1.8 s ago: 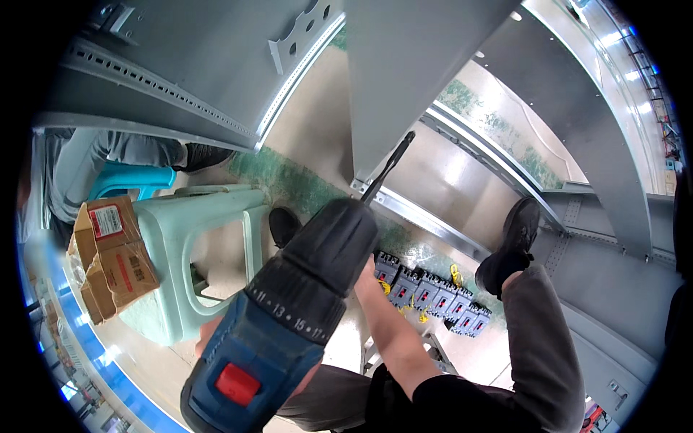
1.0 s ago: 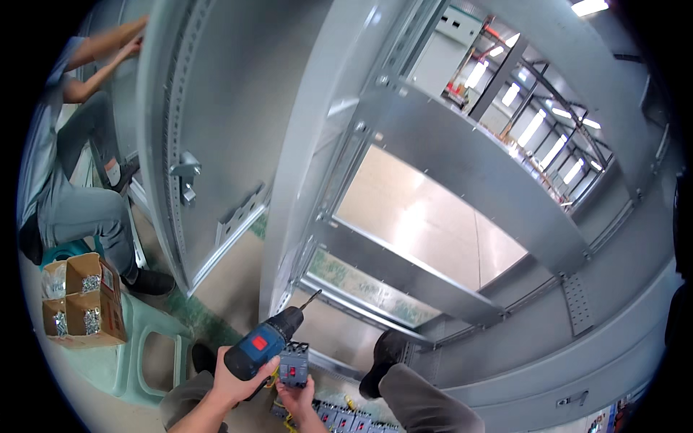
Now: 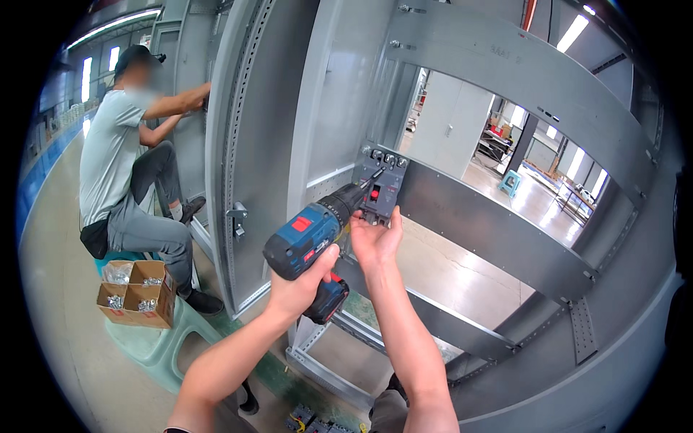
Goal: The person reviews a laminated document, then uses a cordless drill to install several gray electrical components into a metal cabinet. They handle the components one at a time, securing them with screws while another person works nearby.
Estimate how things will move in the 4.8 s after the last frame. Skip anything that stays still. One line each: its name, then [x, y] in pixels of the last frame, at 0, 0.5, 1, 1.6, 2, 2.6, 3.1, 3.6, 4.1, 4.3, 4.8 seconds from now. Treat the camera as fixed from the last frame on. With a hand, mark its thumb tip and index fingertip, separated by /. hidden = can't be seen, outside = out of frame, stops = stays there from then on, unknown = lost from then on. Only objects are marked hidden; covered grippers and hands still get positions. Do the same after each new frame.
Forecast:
blue cordless drill: [311, 238] [326, 224] [322, 233] [324, 227] [321, 219] [324, 212] [322, 211] [320, 198] [327, 202] [324, 219] [295, 277]
left hand: [334, 251]/[331, 248] [347, 238]/[341, 240] [343, 250]/[338, 241] [345, 241]/[341, 238] [340, 235]/[334, 237] [346, 229]/[337, 228] [343, 229]/[335, 227] [341, 217]/[334, 217] [345, 219]/[338, 217] [346, 237]/[339, 234] [313, 288]/[310, 286]

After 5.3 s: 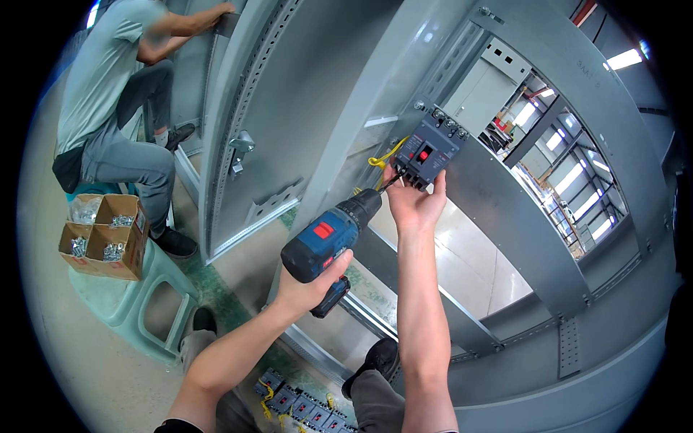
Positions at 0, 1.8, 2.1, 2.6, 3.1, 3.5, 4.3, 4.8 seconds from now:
blue cordless drill: [327, 240] [345, 224] [345, 222] [380, 183] [388, 152] [402, 157] [395, 159] [391, 172]
left hand: [349, 257]/[343, 251] [364, 242]/[358, 242] [364, 240]/[358, 241] [403, 210]/[395, 202] [417, 183]/[399, 192] [424, 185]/[408, 189] [420, 192]/[404, 191] [420, 197]/[404, 197]
right hand: [442, 171]/[418, 156] [445, 170]/[416, 156] [443, 171]/[419, 156] [432, 180]/[405, 172] outside outside outside unknown

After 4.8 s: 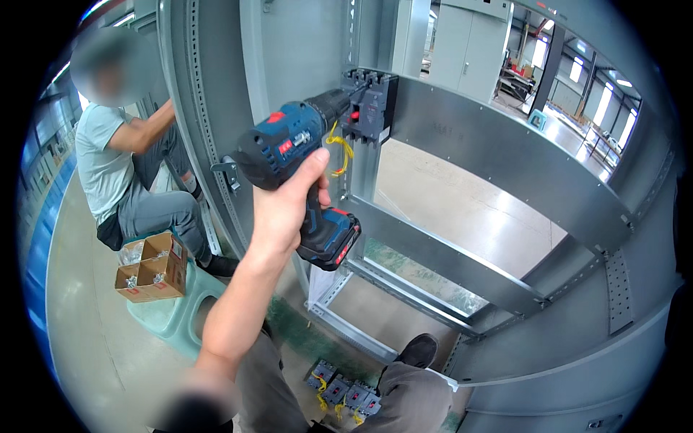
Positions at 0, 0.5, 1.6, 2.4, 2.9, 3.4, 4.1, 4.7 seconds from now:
blue cordless drill: [288, 144] [267, 198] [288, 190] [246, 298] [236, 305] [220, 298] [223, 298] [244, 298]
gray circuit breaker with yellow wires: [321, 376] [321, 376] [321, 376] [327, 379] [312, 365] [308, 360] [323, 371] [320, 360]
left hand: [323, 153]/[318, 159] [295, 207]/[294, 213] [312, 198]/[309, 205] [262, 310]/[262, 306] [250, 313]/[250, 308] [235, 306]/[236, 304] [236, 304]/[238, 305] [259, 308]/[257, 303]

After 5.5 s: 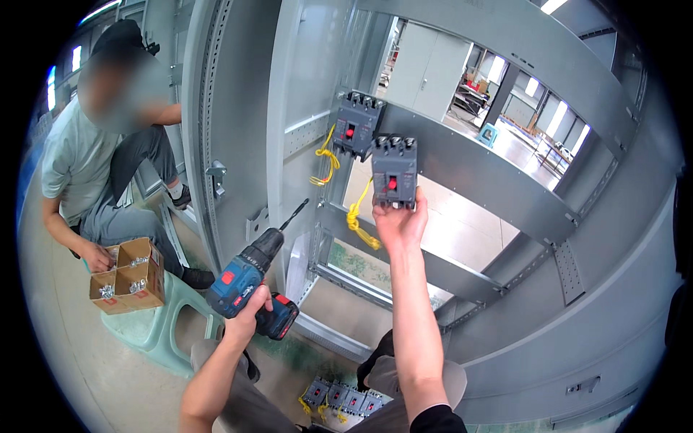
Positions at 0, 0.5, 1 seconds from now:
blue cordless drill: [245, 278] [317, 186] [337, 180]
gray circuit breaker with yellow wires: [394, 172] [391, 140] [387, 142]
left hand: [264, 288]/[263, 279] [344, 200]/[338, 204] [362, 197]/[353, 193]
right hand: [417, 189]/[399, 181] [416, 149]/[390, 146] [411, 150]/[387, 148]

